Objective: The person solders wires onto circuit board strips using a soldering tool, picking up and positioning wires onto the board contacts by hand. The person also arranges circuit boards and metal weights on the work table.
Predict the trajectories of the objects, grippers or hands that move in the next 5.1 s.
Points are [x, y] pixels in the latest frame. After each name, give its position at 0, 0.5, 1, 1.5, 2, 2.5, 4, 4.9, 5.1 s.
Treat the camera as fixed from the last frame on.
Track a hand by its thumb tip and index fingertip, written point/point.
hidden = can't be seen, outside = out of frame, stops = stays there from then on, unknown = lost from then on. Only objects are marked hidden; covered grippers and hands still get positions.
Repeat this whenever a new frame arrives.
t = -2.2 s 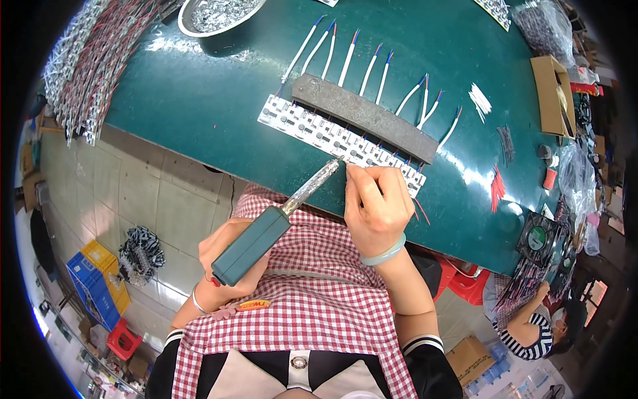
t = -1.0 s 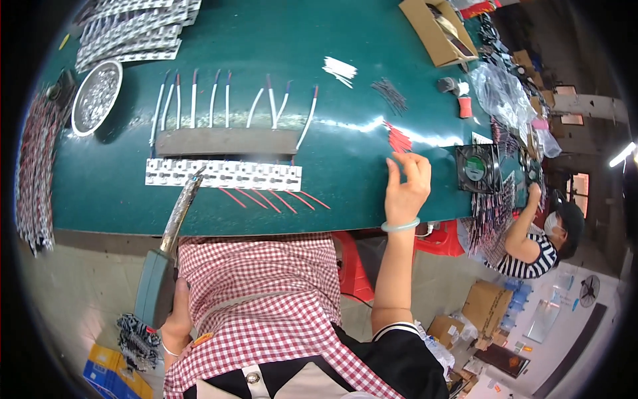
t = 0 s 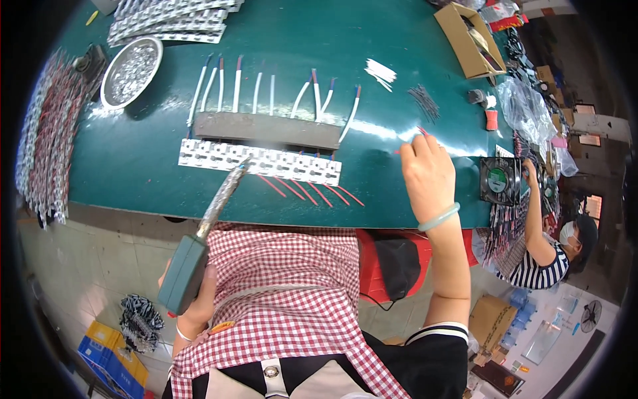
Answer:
green soldering gun: [192, 251] [202, 248] [204, 246] [213, 247] [199, 253] [199, 249] [188, 250] [187, 250] [181, 254]
small bunch of red wires: [398, 152] [274, 182] [263, 177] [265, 176] [262, 177] [250, 174] [236, 169] stops
left hand: [207, 269]/[196, 255] [213, 273]/[203, 257] [207, 267]/[198, 253] [209, 275]/[200, 261] [202, 275]/[194, 261] [200, 269]/[192, 258] [192, 272]/[183, 259] [190, 271]/[181, 261] [187, 272]/[178, 262]
right hand: [409, 161]/[411, 159] [284, 187]/[273, 179] [266, 183]/[257, 176] [269, 186]/[257, 176] [268, 183]/[258, 176] [252, 182]/[241, 174] [238, 180]/[226, 171] stops

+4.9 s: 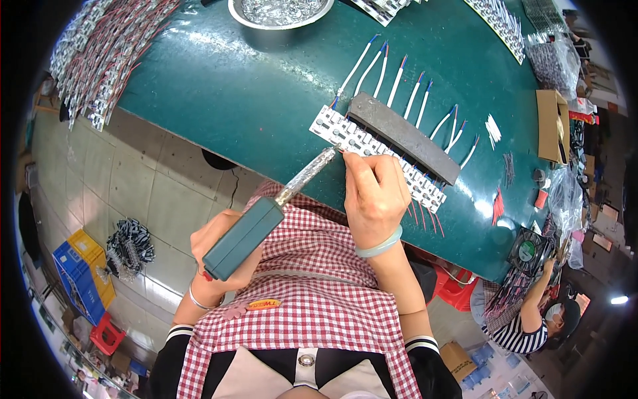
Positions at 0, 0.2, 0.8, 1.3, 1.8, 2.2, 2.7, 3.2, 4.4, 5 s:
green soldering gun: [262, 216] [254, 218] [249, 209] [254, 208] [259, 207] [201, 198] [217, 175] [261, 187] [50, 229] [122, 170]
small bunch of red wires: [342, 151] [342, 152] [346, 164] [326, 143] [327, 143] [332, 149] [339, 157] stops
left hand: [255, 239]/[254, 227] [252, 240]/[250, 227] [248, 233]/[245, 221] [250, 232]/[246, 219] [253, 228]/[247, 218] [221, 224]/[214, 202] [232, 209]/[224, 183] [273, 221]/[264, 191] [78, 171]/[50, 150] [155, 209]/[139, 171]
right hand: [351, 168]/[351, 154] [350, 165]/[351, 155] [358, 178]/[359, 168] [337, 156]/[337, 148] [336, 154]/[335, 146] [323, 154]/[328, 157] [470, 202]/[472, 201] [504, 169]/[508, 168] [500, 153]/[501, 151] [496, 152]/[496, 151]

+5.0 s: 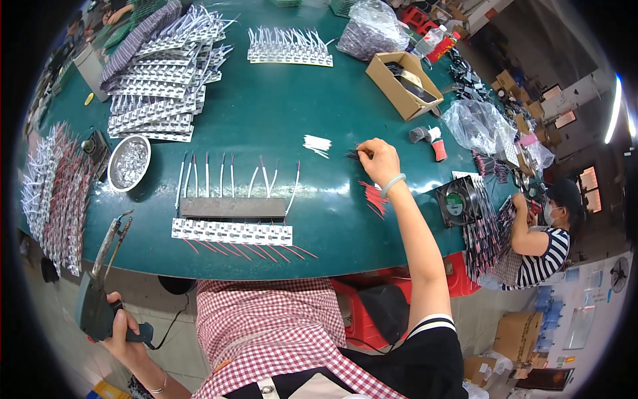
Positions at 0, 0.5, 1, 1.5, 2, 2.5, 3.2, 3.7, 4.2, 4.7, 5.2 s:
green soldering gun: [95, 291] [100, 281] [162, 276] [230, 290] [255, 298] [256, 296] [245, 300] [241, 298] [247, 298] [238, 306] [226, 300]
small bunch of black wires: [354, 153] [353, 156] [335, 195] [297, 245] [297, 246] [296, 245] [298, 246] [291, 250] [286, 246] [285, 245] [315, 255]
left hand: [119, 312]/[104, 291] [126, 304]/[111, 281] [183, 316]/[173, 277] [243, 321]/[230, 299] [247, 322]/[245, 304] [247, 320]/[244, 304] [245, 318]/[239, 302] [241, 318]/[235, 302] [241, 320]/[234, 305] [238, 321]/[232, 310] [230, 321]/[224, 308]
right hand: [361, 152]/[359, 152] [368, 164]/[359, 162] [339, 199]/[339, 198] [309, 247]/[303, 243] [307, 254]/[302, 245] [306, 254]/[301, 245] [309, 254]/[304, 245] [298, 257]/[294, 249] [296, 255]/[289, 245] [294, 254]/[289, 244] [320, 260]/[319, 251]

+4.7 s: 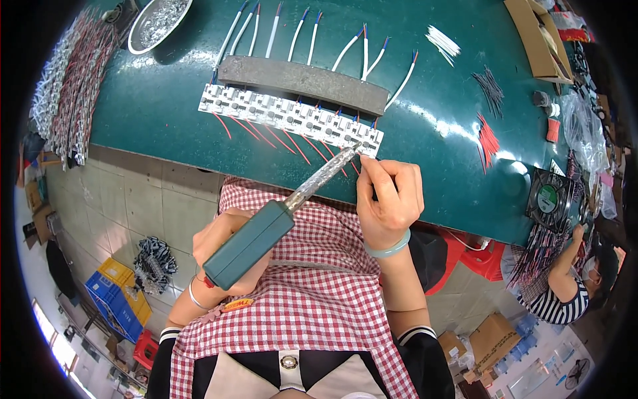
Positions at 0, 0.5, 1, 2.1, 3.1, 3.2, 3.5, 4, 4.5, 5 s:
green soldering gun: [270, 221] [255, 210] [263, 210] [233, 210] [239, 210] [239, 210] [242, 215] [231, 207] [244, 203] [254, 199]
small bunch of black wires: [360, 155] [397, 184] [343, 152] hidden hidden hidden hidden hidden hidden hidden
small bunch of black wires: hidden hidden hidden hidden [488, 93] [486, 92] [456, 104] [327, 145] stops
left hand: [264, 242]/[260, 227] [253, 238]/[249, 221] [252, 237]/[250, 221] [241, 236]/[237, 218] [241, 230]/[238, 213] [241, 230]/[237, 212] [243, 234]/[238, 218] [234, 233]/[227, 215] [241, 227]/[234, 212] [241, 227]/[237, 210]
right hand: [366, 170]/[367, 157] [400, 193]/[407, 182] [349, 158]/[353, 155] [397, 152]/[401, 151] [490, 111]/[491, 104] [487, 112]/[488, 106] [465, 120]/[464, 119] [344, 155]/[339, 144] [336, 158]/[334, 147] [334, 160]/[332, 147]

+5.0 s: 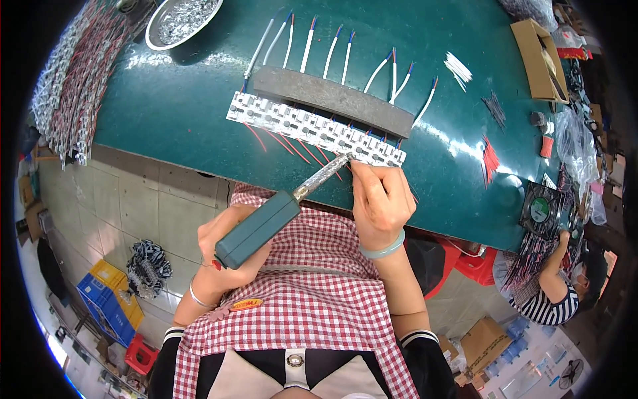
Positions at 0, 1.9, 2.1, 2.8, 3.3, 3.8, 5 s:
green soldering gun: [278, 209] [280, 210] [270, 212] [178, 182] [260, 211] [264, 209] [247, 208]
small bunch of black wires: [351, 161] [352, 159] [352, 159] [353, 165] [338, 155] [338, 155] [325, 149]
left hand: [264, 237]/[261, 220] [256, 233]/[255, 221] [253, 236]/[248, 222] [200, 213]/[181, 182] [247, 232]/[245, 214] [244, 230]/[242, 218] [236, 228]/[231, 211]
right hand: [356, 173]/[358, 162] [361, 174]/[359, 160] [360, 173]/[358, 159] [359, 173]/[362, 165] [345, 167]/[342, 158] [344, 167]/[342, 156] [333, 161]/[329, 152]

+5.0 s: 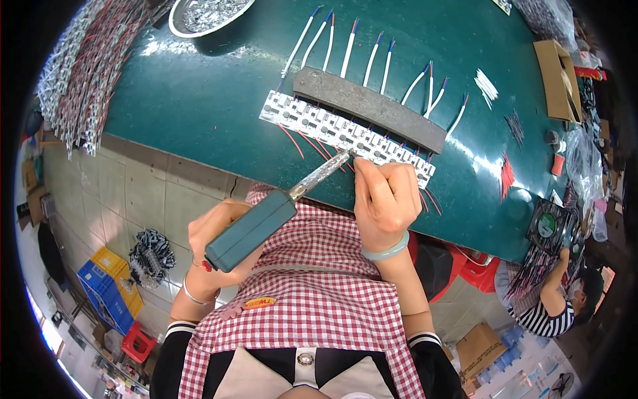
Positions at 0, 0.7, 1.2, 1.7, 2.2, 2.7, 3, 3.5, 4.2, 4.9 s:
green soldering gun: [272, 210] [261, 213] [251, 209] [258, 205] [242, 209] [214, 198] [220, 192] [220, 195] [225, 201] [240, 200]
small bunch of black wires: [355, 156] [355, 155] [339, 152] [337, 149] [338, 147] hidden hidden hidden hidden hidden
small bunch of black wires: hidden hidden hidden hidden hidden hidden [506, 122] [506, 123] [493, 136] [323, 145]
left hand: [260, 230]/[256, 214] [250, 235]/[246, 218] [244, 231]/[237, 212] [246, 226]/[241, 212] [244, 226]/[233, 212] [225, 223]/[214, 198] [228, 218]/[219, 192] [230, 218]/[216, 197] [234, 223]/[223, 205] [233, 226]/[227, 211]
right hand: [361, 168]/[360, 160] [361, 165]/[361, 158] [346, 161]/[347, 155] [344, 158]/[344, 153] [346, 157]/[347, 153] [464, 151]/[468, 151] [507, 130]/[511, 130] [508, 127]/[511, 126] [501, 143]/[498, 139] [338, 162]/[333, 147]

